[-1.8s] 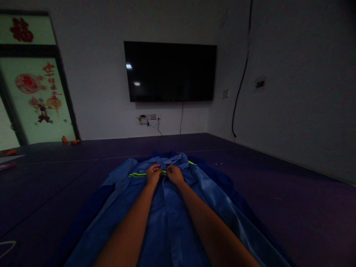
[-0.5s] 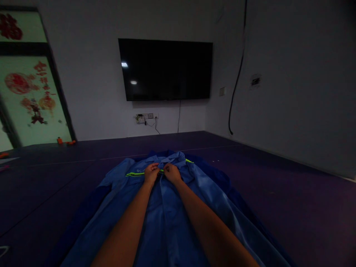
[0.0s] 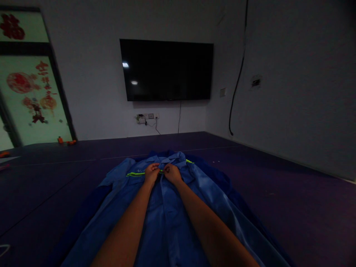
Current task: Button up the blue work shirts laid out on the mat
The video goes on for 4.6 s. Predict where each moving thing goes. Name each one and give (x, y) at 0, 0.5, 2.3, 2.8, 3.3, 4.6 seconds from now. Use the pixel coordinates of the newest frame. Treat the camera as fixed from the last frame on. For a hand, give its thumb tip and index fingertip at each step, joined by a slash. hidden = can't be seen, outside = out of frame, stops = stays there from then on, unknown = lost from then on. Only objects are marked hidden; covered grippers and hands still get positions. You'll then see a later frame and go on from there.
left hand: (161, 169)/(160, 165) (160, 169)/(160, 164) (163, 169)/(162, 166) (164, 171)/(162, 166) (162, 172)/(162, 167) (160, 178)/(161, 178)
right hand: (165, 173)/(163, 171) (163, 172)/(162, 167) (165, 167)/(164, 169) (165, 168)/(164, 169) (163, 168)/(162, 170) (162, 177)/(164, 178)

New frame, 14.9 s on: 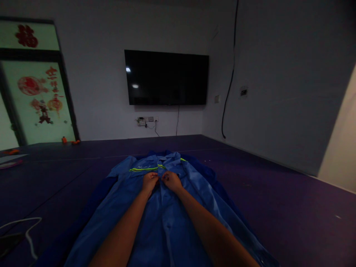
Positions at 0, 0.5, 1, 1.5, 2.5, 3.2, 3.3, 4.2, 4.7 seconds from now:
left hand: (159, 177)/(159, 175) (159, 177)/(159, 175) (159, 178)/(160, 175) (159, 177)/(160, 177) (160, 176)/(161, 178) (160, 177)/(160, 181) stops

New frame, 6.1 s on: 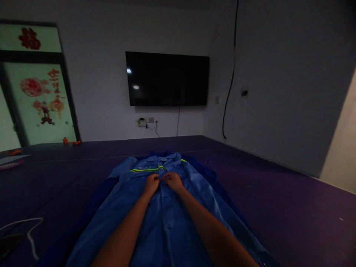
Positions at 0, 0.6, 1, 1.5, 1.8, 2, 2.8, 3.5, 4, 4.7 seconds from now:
left hand: (160, 179)/(160, 182) (163, 179)/(160, 188) (161, 200)/(165, 203) (163, 202)/(168, 202) (164, 203)/(168, 202) (165, 202)/(167, 201) (160, 196)/(163, 197) (160, 197)/(163, 199) (163, 200)/(165, 200) (164, 197)/(165, 196)
right hand: (164, 179)/(162, 179) (168, 176)/(169, 185) (167, 191)/(169, 199) (162, 196)/(170, 202) (167, 202)/(169, 203) (168, 200)/(169, 202) (165, 196)/(165, 197) (165, 194)/(167, 198) (164, 197)/(169, 201) (170, 195)/(170, 195)

